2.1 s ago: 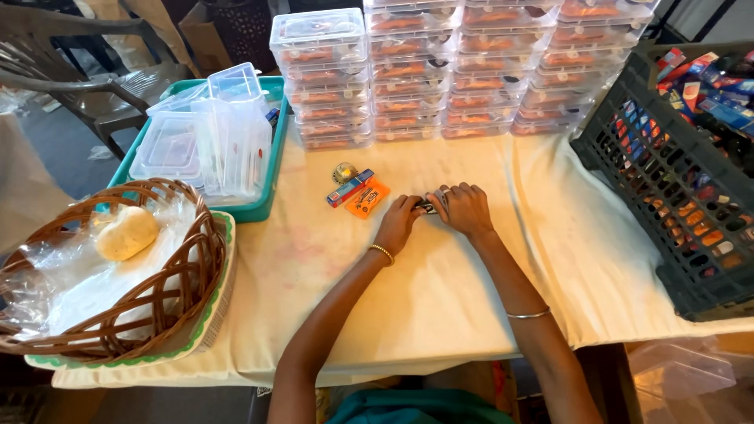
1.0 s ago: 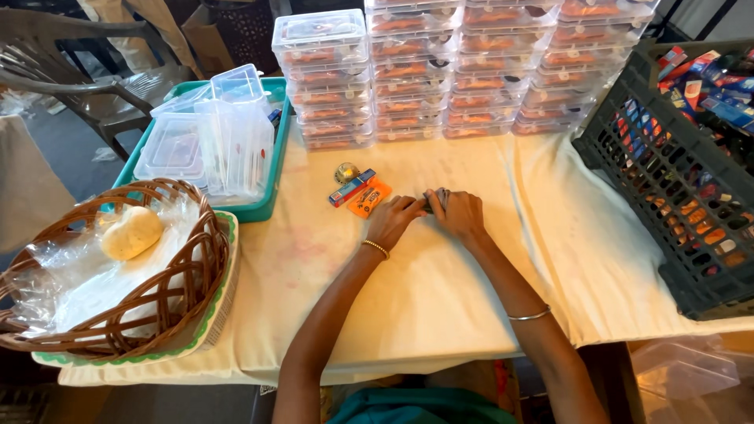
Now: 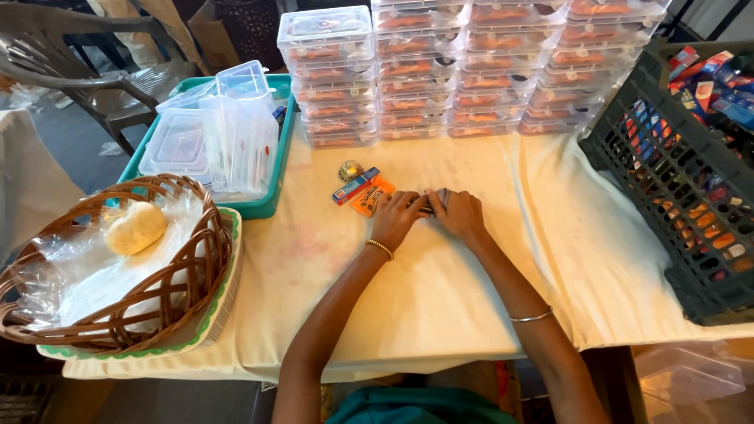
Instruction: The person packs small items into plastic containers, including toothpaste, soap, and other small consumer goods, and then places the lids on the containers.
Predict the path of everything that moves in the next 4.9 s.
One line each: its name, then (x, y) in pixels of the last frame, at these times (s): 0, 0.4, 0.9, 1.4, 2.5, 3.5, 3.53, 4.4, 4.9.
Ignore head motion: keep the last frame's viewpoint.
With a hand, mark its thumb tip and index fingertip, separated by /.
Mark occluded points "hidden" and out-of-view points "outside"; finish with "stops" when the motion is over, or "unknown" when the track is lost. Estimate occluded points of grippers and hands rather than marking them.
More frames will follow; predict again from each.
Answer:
small black and yellow bottle: (428, 205) (427, 205) (426, 206) (430, 206) (404, 185) (427, 217) (424, 217) (434, 198) (412, 215)
brown wiping cloth: (443, 196) (443, 196) (441, 193) (445, 194) (428, 198) (441, 192) (438, 195) (418, 192) (427, 196)
left hand: (427, 214)/(424, 199) (430, 217)/(424, 198) (430, 216)/(422, 200) (431, 214)/(428, 197) (418, 199)/(419, 193) (423, 204)/(430, 224) (418, 201)/(426, 224) (396, 196)/(416, 192) (394, 189)/(419, 217)
right hand: (428, 193)/(441, 205) (429, 192)/(443, 211) (430, 190)/(443, 197) (432, 190)/(443, 204) (419, 201)/(425, 187) (440, 189)/(439, 173) (434, 194)/(437, 173) (402, 218)/(400, 195) (422, 201)/(425, 186)

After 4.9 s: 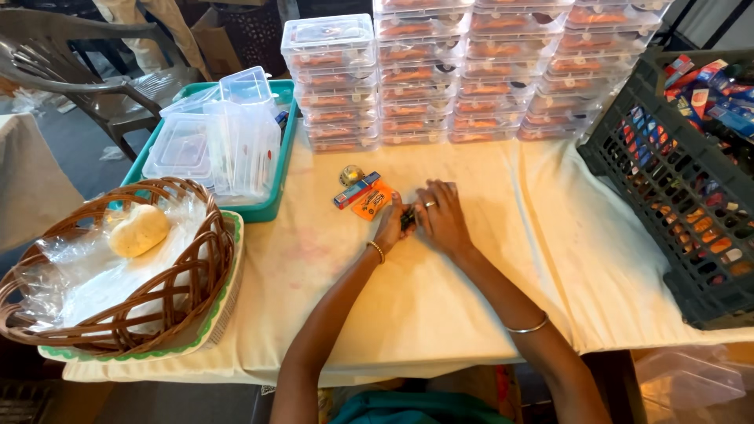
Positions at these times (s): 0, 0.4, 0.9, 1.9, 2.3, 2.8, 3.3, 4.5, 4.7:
small black and yellow bottle: (410, 217) (406, 226) (428, 214) (403, 211) (426, 203) (448, 213) (419, 210) (429, 229) (428, 229)
brown wiping cloth: (424, 198) (429, 188) (453, 199) (417, 221) (451, 202) (446, 197) (437, 198) (415, 212) (414, 215)
left hand: (392, 191)/(417, 219) (402, 198)/(412, 224) (417, 203)/(424, 224) (389, 192)/(394, 214) (406, 198)/(408, 196) (431, 229)/(425, 212) (411, 213)/(405, 195) (405, 200)/(408, 198) (401, 198)/(404, 198)
right hand: (420, 203)/(422, 188) (405, 221)/(408, 200) (455, 180)/(448, 198) (406, 231)/(416, 208) (462, 174)/(448, 202) (425, 202)/(427, 203) (431, 203)/(440, 187) (409, 212)/(419, 218) (413, 207)/(411, 228)

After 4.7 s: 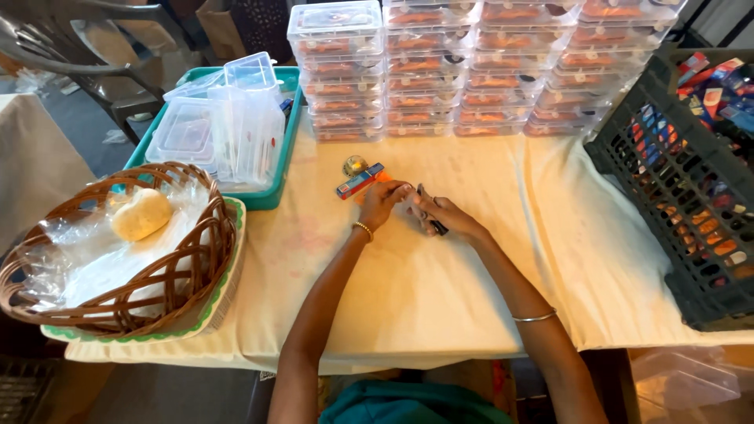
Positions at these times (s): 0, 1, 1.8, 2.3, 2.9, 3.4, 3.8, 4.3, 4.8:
small black and yellow bottle: (432, 219) (403, 181) (405, 190) (416, 215) (405, 205) (432, 201) (442, 190) (450, 196) (443, 200)
brown wiping cloth: (419, 205) (428, 191) (443, 176) (420, 198) (416, 186) (433, 187) (463, 181) (459, 184) (452, 191)
left hand: (407, 187)/(410, 187) (409, 184)/(412, 185) (395, 178)/(415, 185) (419, 196)/(415, 215) (392, 173)/(403, 201) (432, 205)/(419, 205) (428, 204)/(428, 189) (438, 222)/(449, 195) (438, 217)/(439, 193)
right hand: (419, 196)/(415, 217) (420, 194)/(428, 181) (452, 176)/(456, 165) (418, 205)/(421, 189) (418, 203)/(411, 176) (443, 179)/(438, 191) (475, 167)/(450, 178) (471, 173)/(451, 175) (459, 176)/(440, 180)

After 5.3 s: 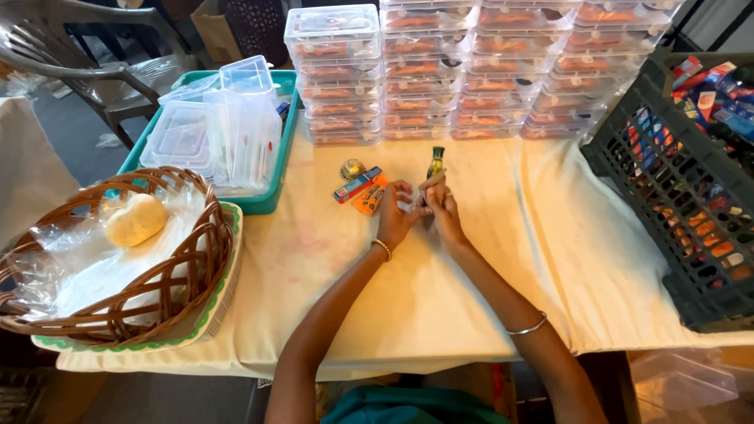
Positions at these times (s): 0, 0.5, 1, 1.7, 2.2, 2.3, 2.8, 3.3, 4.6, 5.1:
small black and yellow bottle: (436, 168) (412, 195) (417, 212) (417, 206) (413, 205) (405, 198) (350, 187) (359, 187) (351, 190) (351, 190)
brown wiping cloth: (430, 188) (428, 206) (470, 219) hidden hidden hidden (506, 204) stops
left hand: (431, 210)/(409, 188) (405, 191)/(405, 177) (429, 218)/(410, 212) (424, 211)/(417, 203) (425, 204)/(410, 203) (414, 195)/(404, 192) (314, 176)/(313, 178) (337, 186)/(323, 178) outside (4, 243)/outside
right hand: (434, 188)/(428, 192) (415, 211)/(422, 207) (426, 219)/(425, 205) (420, 220)/(427, 206) (419, 218)/(423, 205) (413, 212)/(420, 201) (443, 190)/(485, 158) (443, 198)/(462, 166) (448, 195)/(458, 186) (448, 195)/(457, 187)

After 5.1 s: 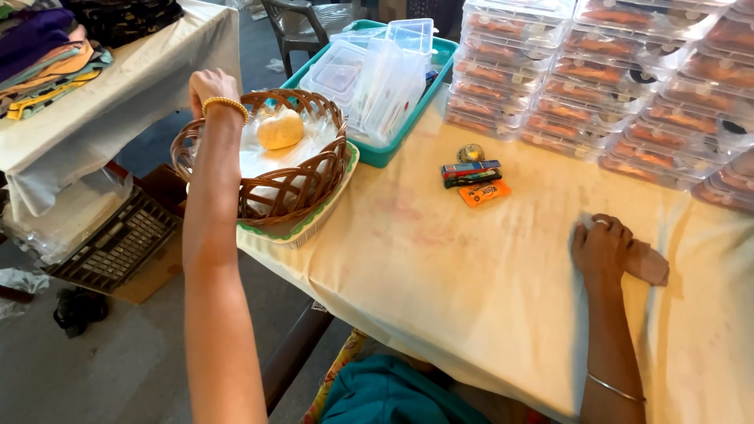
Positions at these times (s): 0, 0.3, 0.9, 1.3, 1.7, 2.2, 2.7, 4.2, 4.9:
clear plastic bag: hidden hidden (483, 109) (535, 230) (528, 237) (537, 234) (547, 237) (556, 197) (548, 200)
left hand: (210, 108)/(205, 102) (231, 58)/(210, 50) (461, 133)/(466, 116) (534, 174)/(535, 182) (519, 183)/(523, 186) (531, 183)/(528, 186) (529, 182)/(531, 187) (514, 171)/(512, 175) (516, 172)/(514, 174)
right hand: (578, 226)/(594, 222) (580, 227)/(596, 223) (583, 224)/(600, 212) (615, 212)/(580, 206) (567, 220)/(571, 201) (577, 217)/(577, 213) (607, 206)/(591, 212) (586, 214)/(592, 208) (597, 211)/(604, 211)

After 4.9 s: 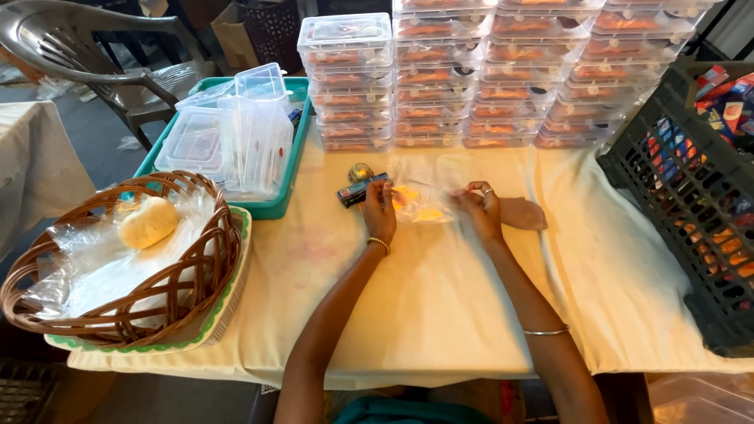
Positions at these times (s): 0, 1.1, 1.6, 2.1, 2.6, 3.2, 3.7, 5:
small black and yellow bottle: (357, 198) (379, 186) (394, 189) (413, 203) (432, 218) (454, 203) (435, 214) (467, 191)
red and blue toothpaste box: (362, 187) (376, 180) (391, 180) hidden hidden (442, 194) (426, 198) (426, 208)
orange soap packet: hidden (387, 202) (391, 209) (424, 235) (431, 239) (462, 218) (488, 206) (488, 208)
small round gold tin: (360, 174) (362, 173) (378, 170) (429, 182) (432, 181) stops
clear plastic bag: (424, 198) (441, 196) (452, 182) (446, 182) (442, 204) (390, 186) (365, 186) (354, 187)
left hand: (389, 184)/(389, 186) (370, 180)/(349, 164) (384, 172)/(359, 150) (432, 217)/(420, 179) (406, 192)/(416, 171) (382, 178)/(394, 161) (353, 175)/(359, 163) (335, 178)/(346, 168)
right hand: (462, 192)/(468, 190) (431, 211)/(431, 182) (434, 208)/(433, 180) (432, 210)/(430, 181) (425, 213)/(423, 188) (412, 238)/(411, 218) (442, 214)/(437, 200) (435, 219)/(440, 194)

